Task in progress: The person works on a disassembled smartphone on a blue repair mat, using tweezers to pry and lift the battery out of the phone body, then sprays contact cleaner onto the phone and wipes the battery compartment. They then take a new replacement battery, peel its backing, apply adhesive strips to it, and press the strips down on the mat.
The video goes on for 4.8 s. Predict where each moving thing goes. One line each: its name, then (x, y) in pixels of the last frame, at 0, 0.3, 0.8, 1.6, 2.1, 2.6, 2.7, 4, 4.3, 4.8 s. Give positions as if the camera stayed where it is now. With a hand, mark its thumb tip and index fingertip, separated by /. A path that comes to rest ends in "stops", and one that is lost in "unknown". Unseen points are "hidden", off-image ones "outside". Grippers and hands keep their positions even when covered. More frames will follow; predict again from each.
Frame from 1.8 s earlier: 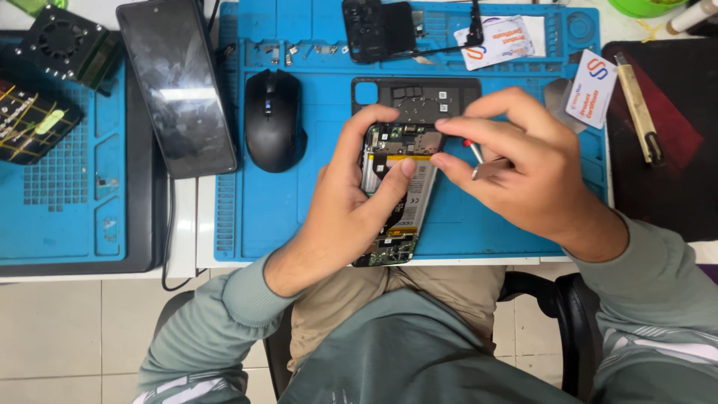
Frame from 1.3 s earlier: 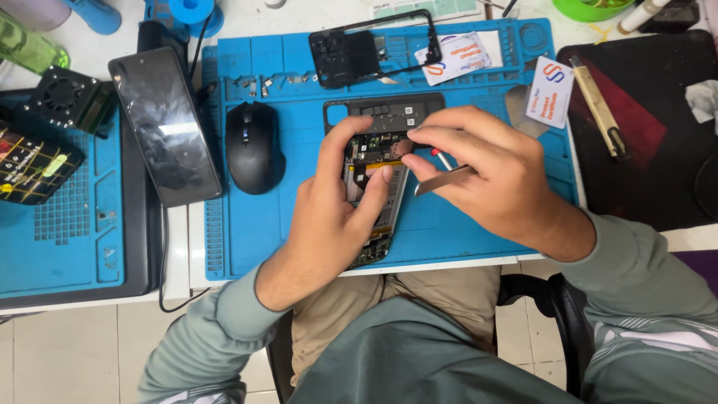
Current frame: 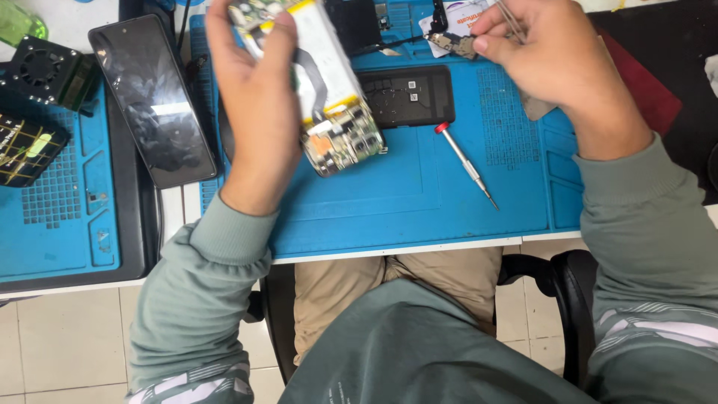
opened smartphone with exposed battery: (314, 79) (303, 70) (351, 104) (398, 119) (357, 30) (343, 35) (345, 34) (380, 58) (386, 66) (387, 64)
metal tweezers: (510, 20) (444, 5) (452, 5) (467, 6) (521, 14) (506, 99) (502, 95) (468, 147) (454, 160) (442, 163)
small black speaker module: (454, 44) (407, 35) (393, 20) stops
black flex ribbon cable: (313, 81) (301, 71) (355, 104) (400, 112) (379, 42) (366, 56) (367, 60) (388, 68) (395, 75) (397, 74)
left hand: (287, 28)/outside (262, 13)/outside (342, 70)/(323, 22) (397, 112)/(399, 45) (386, 105)/(392, 38) (389, 92)/(392, 15) (397, 97)/(398, 27) (381, 95)/(412, 65) (393, 106)/(412, 71) (401, 97)/(414, 69)
right hand: (472, 43)/(473, 31) (410, 22)/(416, 12) unknown

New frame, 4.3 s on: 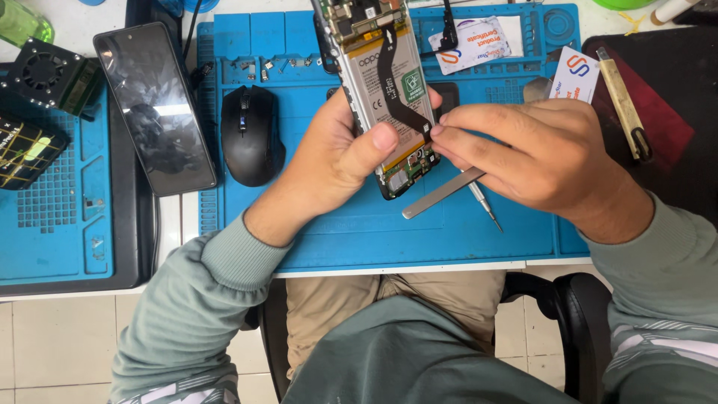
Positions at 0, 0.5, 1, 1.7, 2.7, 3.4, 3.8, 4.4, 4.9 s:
opened smartphone with exposed battery: (384, 90) (386, 86) (385, 81) (387, 82) (395, 85) (260, 36) (330, 47) (380, 70) (410, 75)
metal tweezers: (451, 189) (439, 190) (436, 186) (430, 189) (424, 190) (508, 43) (469, 33) (523, 35) (536, 100)
black flex ribbon cable: (393, 99) (396, 96) (394, 92) (396, 90) (406, 91) (426, 47) (418, 49) hidden hidden
left hand: (389, 132)/(412, 94) (399, 121)/(415, 91) (396, 113)/(411, 86) (398, 110)/(412, 84) (412, 118)/(416, 82) (210, 13)/(264, 9) (308, 33)/(367, 25) (373, 91)/(425, 74) (408, 113)/(445, 80)
right hand: (439, 144)/(441, 130) (437, 142)/(438, 128) (438, 139)/(431, 126) (439, 144)/(434, 131) (434, 148)/(433, 130) (480, 56)/(477, 63) (454, 53)/(453, 55) (494, 59)/(498, 56) (540, 106)/(549, 74)

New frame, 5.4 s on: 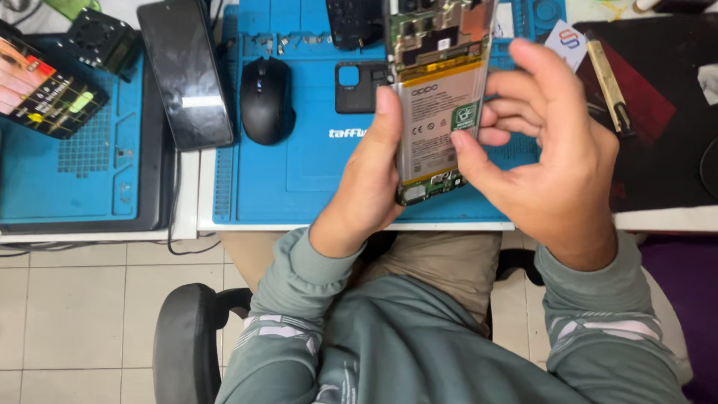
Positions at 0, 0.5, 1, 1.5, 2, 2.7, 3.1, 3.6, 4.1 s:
opened smartphone with exposed battery: (440, 95) (429, 108) (422, 112) (407, 111) (412, 110) (426, 145) (433, 161) (419, 158) (432, 165)
left hand: (378, 86)/(475, 93) (385, 116)/(453, 114) (377, 118)/(449, 123) (370, 134)/(434, 112) (377, 141)/(435, 109) (441, 213)/(421, 105) (452, 226)/(430, 122) (431, 224)/(419, 115) (448, 236)/(435, 129)
right hand: (459, 131)/(521, 53) (449, 134)/(482, 84) (436, 139)/(471, 91) (436, 137)/(440, 122) (453, 126)/(468, 121) (447, 130)/(461, 125) (463, 121)/(475, 131) (447, 151)/(454, 118) (452, 140)/(461, 126)

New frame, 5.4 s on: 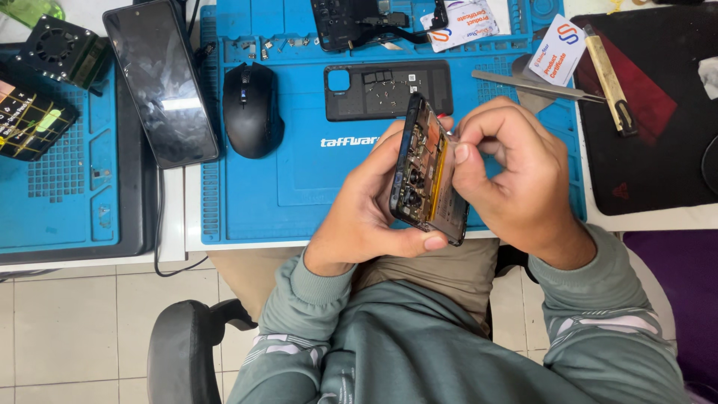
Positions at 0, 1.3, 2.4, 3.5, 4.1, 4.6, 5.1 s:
opened smartphone with exposed battery: (430, 171) (410, 166) (395, 170) (414, 182) (432, 210) (432, 204) (389, 172)
left hand: (443, 248)/(436, 136) (437, 240)/(411, 118) (422, 244)/(396, 120) (427, 249)/(408, 122) (413, 195)/(413, 193) (447, 167)/(474, 163) (381, 160)/(411, 121)
right hand: (459, 145)/(468, 141) (450, 155)/(458, 140) (448, 160)/(454, 148) (476, 136)/(469, 125) (467, 169)/(470, 159) (474, 152)/(473, 133) (467, 196)/(447, 164)

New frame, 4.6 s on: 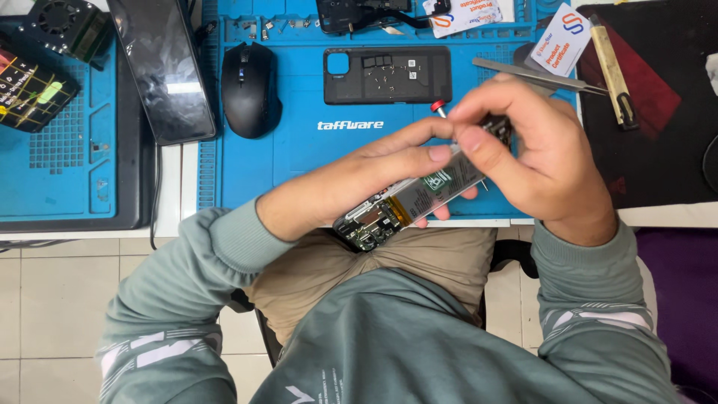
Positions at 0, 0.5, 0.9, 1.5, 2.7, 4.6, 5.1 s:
opened smartphone with exposed battery: (424, 185) (383, 152) (381, 151) (387, 159) (386, 171) (362, 159) (365, 170)
left hand: (439, 146)/(469, 146) (375, 138)/(407, 102) (385, 153)/(389, 102) (392, 178)/(367, 91) (399, 201)/(376, 105) (355, 117)/(401, 102) (365, 124)/(413, 131)
right hand: (467, 133)/(467, 114) (457, 174)/(441, 146) (395, 167)/(404, 177) (397, 174)/(407, 181) (390, 206)/(412, 204) unknown

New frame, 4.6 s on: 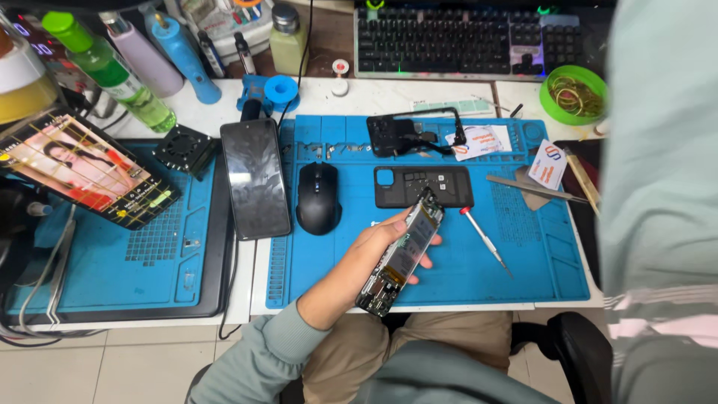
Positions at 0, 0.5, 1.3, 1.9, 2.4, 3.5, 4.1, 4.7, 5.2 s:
opened smartphone with exposed battery: (402, 254) (405, 263) (428, 232) (438, 256) (435, 258) (422, 261) (428, 259) (432, 235) (427, 237)
left hand: (400, 221)/(430, 207) (407, 226)/(442, 231) (440, 194)/(473, 214) (447, 215)/(481, 239) (444, 215)/(479, 241) (449, 217)/(463, 245) (446, 219)/(469, 242) (438, 198)/(476, 216) (432, 190)/(471, 209)

